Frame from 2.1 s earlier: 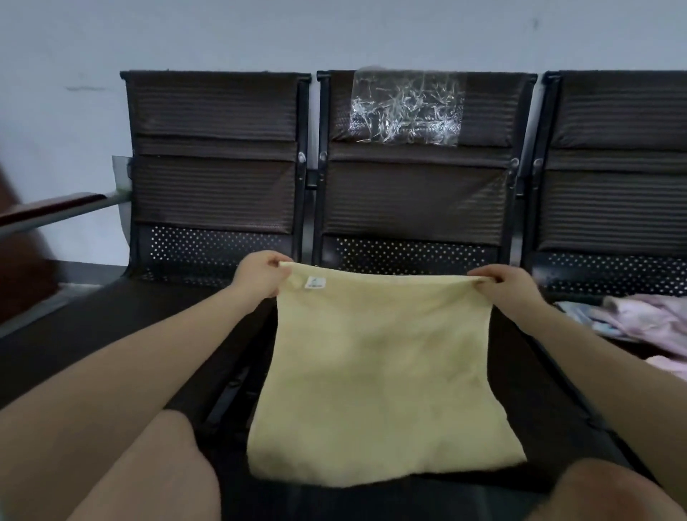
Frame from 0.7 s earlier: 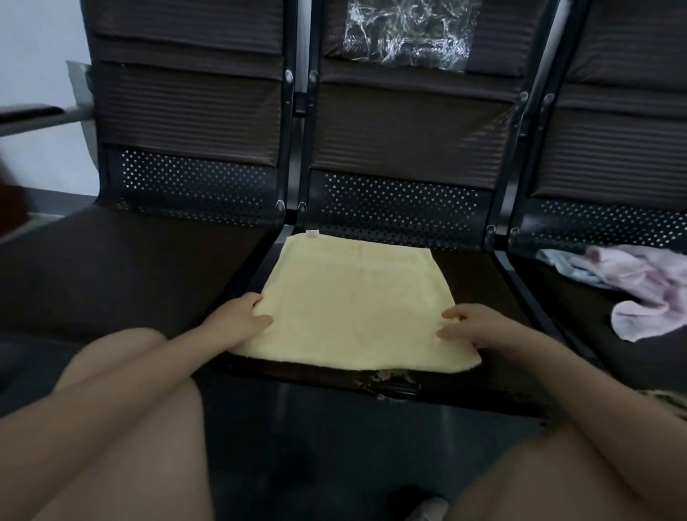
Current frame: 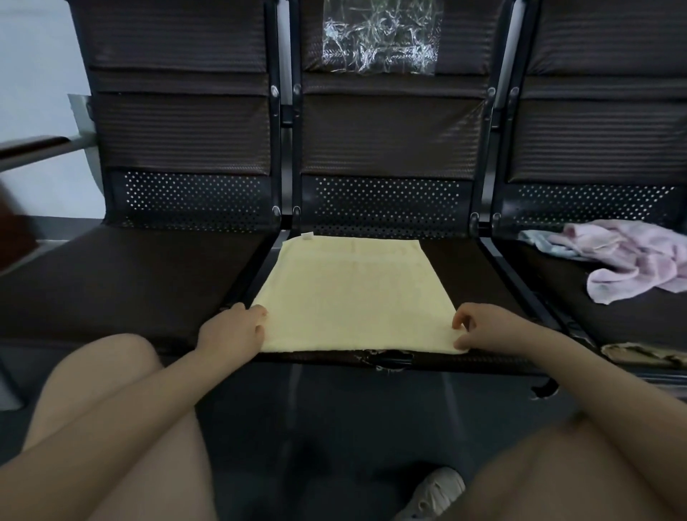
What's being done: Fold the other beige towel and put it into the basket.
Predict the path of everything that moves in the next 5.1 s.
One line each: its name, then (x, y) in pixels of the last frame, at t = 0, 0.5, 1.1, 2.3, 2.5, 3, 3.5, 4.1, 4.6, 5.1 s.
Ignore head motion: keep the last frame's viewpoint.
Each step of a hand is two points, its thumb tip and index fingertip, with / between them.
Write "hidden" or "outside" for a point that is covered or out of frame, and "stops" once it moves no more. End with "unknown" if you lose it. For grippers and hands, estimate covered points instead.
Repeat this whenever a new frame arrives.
beige towel: (354, 295) (353, 291) (347, 274) (353, 274) (350, 275) (352, 302) (356, 281) (361, 293) (331, 287) (333, 292)
left hand: (261, 319)/(264, 306) (309, 329)/(315, 318) (332, 316)/(339, 300) (267, 261)/(270, 251) (271, 279)/(274, 270) (238, 267)/(247, 257) (268, 225)/(272, 219) (314, 277)/(304, 260) (316, 252)/(322, 254) (332, 270)/(334, 257)
right hand: (453, 345)/(452, 327) (396, 346)/(397, 326) (365, 294)/(363, 296) (426, 288)/(421, 272) (428, 303)/(416, 287) (446, 273)/(434, 268) (436, 235)/(431, 228) (417, 282)/(424, 266) (346, 249)/(344, 234) (366, 279)/(368, 262)

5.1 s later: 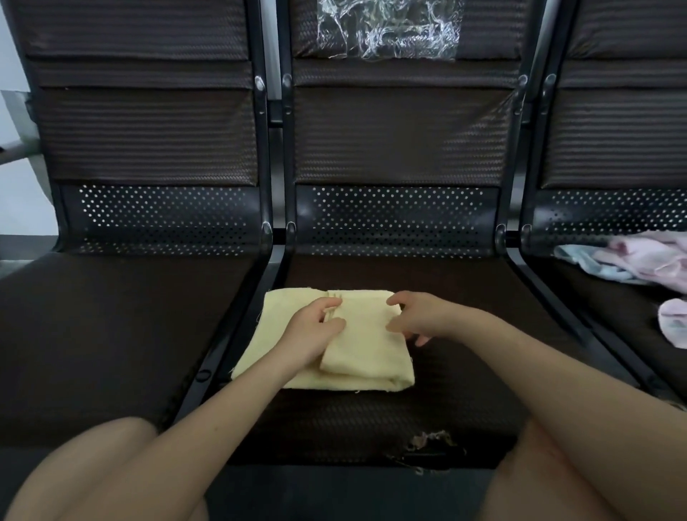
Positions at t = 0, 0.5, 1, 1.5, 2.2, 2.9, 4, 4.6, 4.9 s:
beige towel: (343, 344) (339, 340) (370, 349) (362, 347) (348, 350) (64, 387) hidden hidden hidden
left hand: (342, 317)/(343, 296) (338, 321)/(339, 306) (325, 296)/(334, 297) (345, 329)/(327, 289) (325, 330)/(322, 304) (88, 331)/(91, 305) unknown
right hand: (387, 327)/(385, 299) (374, 324)/(370, 301) (370, 308)/(355, 276) (389, 331)/(386, 308) (350, 341)/(374, 290) (114, 326)/(110, 260) outside outside outside

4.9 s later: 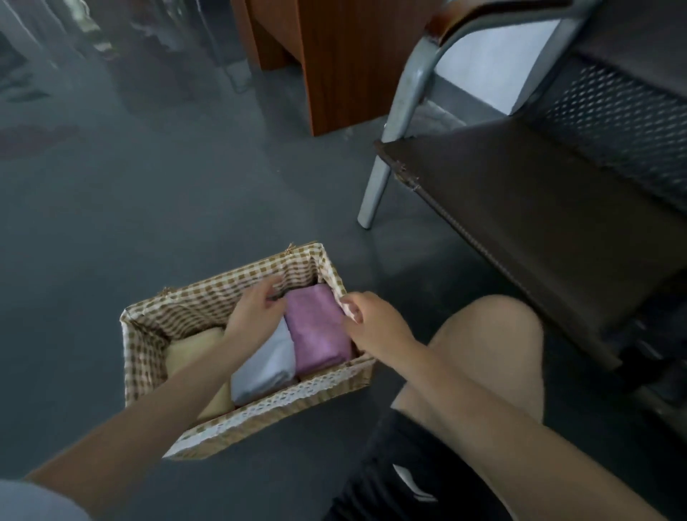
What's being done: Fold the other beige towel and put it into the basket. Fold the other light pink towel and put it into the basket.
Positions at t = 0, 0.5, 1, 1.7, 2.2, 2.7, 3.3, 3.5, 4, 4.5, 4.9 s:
left hand: (277, 303)/(274, 280) outside outside outside outside unknown
right hand: (339, 317)/(338, 298) outside unknown

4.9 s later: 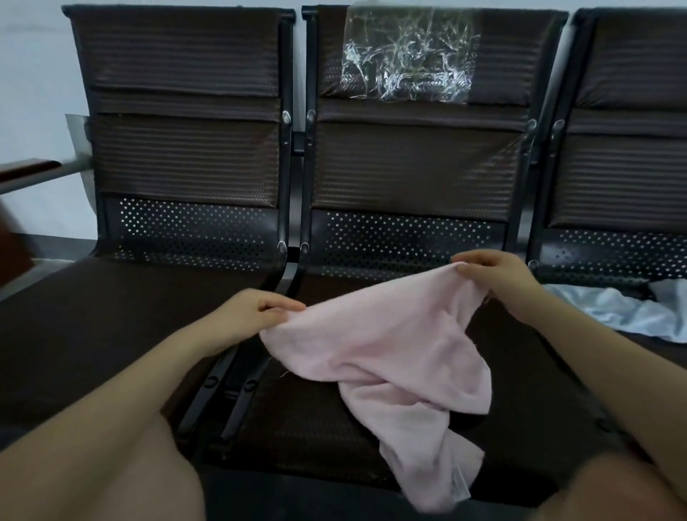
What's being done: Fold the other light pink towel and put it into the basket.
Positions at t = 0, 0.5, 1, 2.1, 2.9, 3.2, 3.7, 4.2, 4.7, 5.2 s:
light pink towel: (403, 365) (403, 335) (406, 363) (393, 342) (387, 344) (388, 344) (385, 343) (390, 344) stops
left hand: (291, 314)/(309, 307) (329, 259)/(323, 248) (363, 357)/(368, 345) (356, 288)/(359, 269) (337, 358)/(346, 346) (334, 333)/(332, 319) (367, 336)/(369, 326) (336, 287)/(338, 277) (307, 329)/(313, 309) (323, 366)/(302, 326)
right hand: (456, 266)/(449, 259) (448, 249)/(456, 242) (442, 341)/(445, 333) (454, 300)/(447, 290) (464, 328)/(466, 327) (459, 352)/(466, 329) (433, 353)/(425, 332) (481, 307)/(464, 299) (484, 348)/(487, 335) (480, 374)/(466, 350)

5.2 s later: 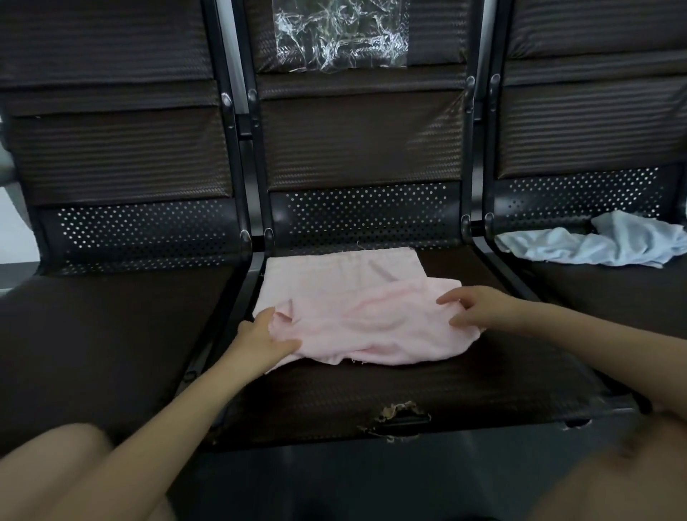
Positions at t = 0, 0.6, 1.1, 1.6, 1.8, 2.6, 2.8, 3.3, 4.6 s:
light pink towel: (363, 308) (373, 315) (371, 320) (362, 310) (361, 307) (352, 307) (351, 305) (354, 302) (356, 306)
left hand: (302, 340)/(276, 306) (292, 305)/(299, 285) (287, 336)/(285, 305) (352, 357)/(365, 350) (353, 340)/(365, 336) (320, 301)/(339, 287) (314, 293)/(331, 285) (297, 305)/(311, 297) (293, 321)/(297, 320)
right hand: (451, 321)/(436, 303) (462, 298)/(444, 287) (468, 310)/(464, 287) (408, 361)/(396, 352) (403, 352)/(394, 346) (379, 329)/(392, 335) (390, 309)/(389, 321) (414, 270)/(408, 275) (410, 292)/(403, 288)

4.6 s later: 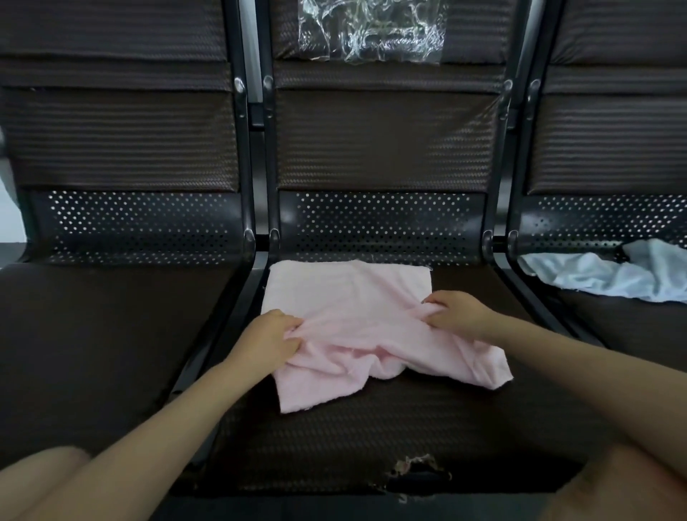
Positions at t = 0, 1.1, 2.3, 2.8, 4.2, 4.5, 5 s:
light pink towel: (367, 328) (395, 379) (393, 374) (391, 375) (383, 331) (369, 362) (365, 369)
left hand: (296, 340)/(300, 338) (280, 308)/(288, 288) (268, 289)/(276, 267) (280, 304)/(281, 287) (193, 157)/(200, 125) (244, 260)/(248, 241) (262, 290)/(262, 275)
right hand: (428, 316)/(420, 309) (473, 286)/(458, 276) (436, 304)/(429, 301) (426, 309)/(423, 288) (534, 125)/(525, 118) (470, 246)/(462, 238) (431, 276)/(428, 266)

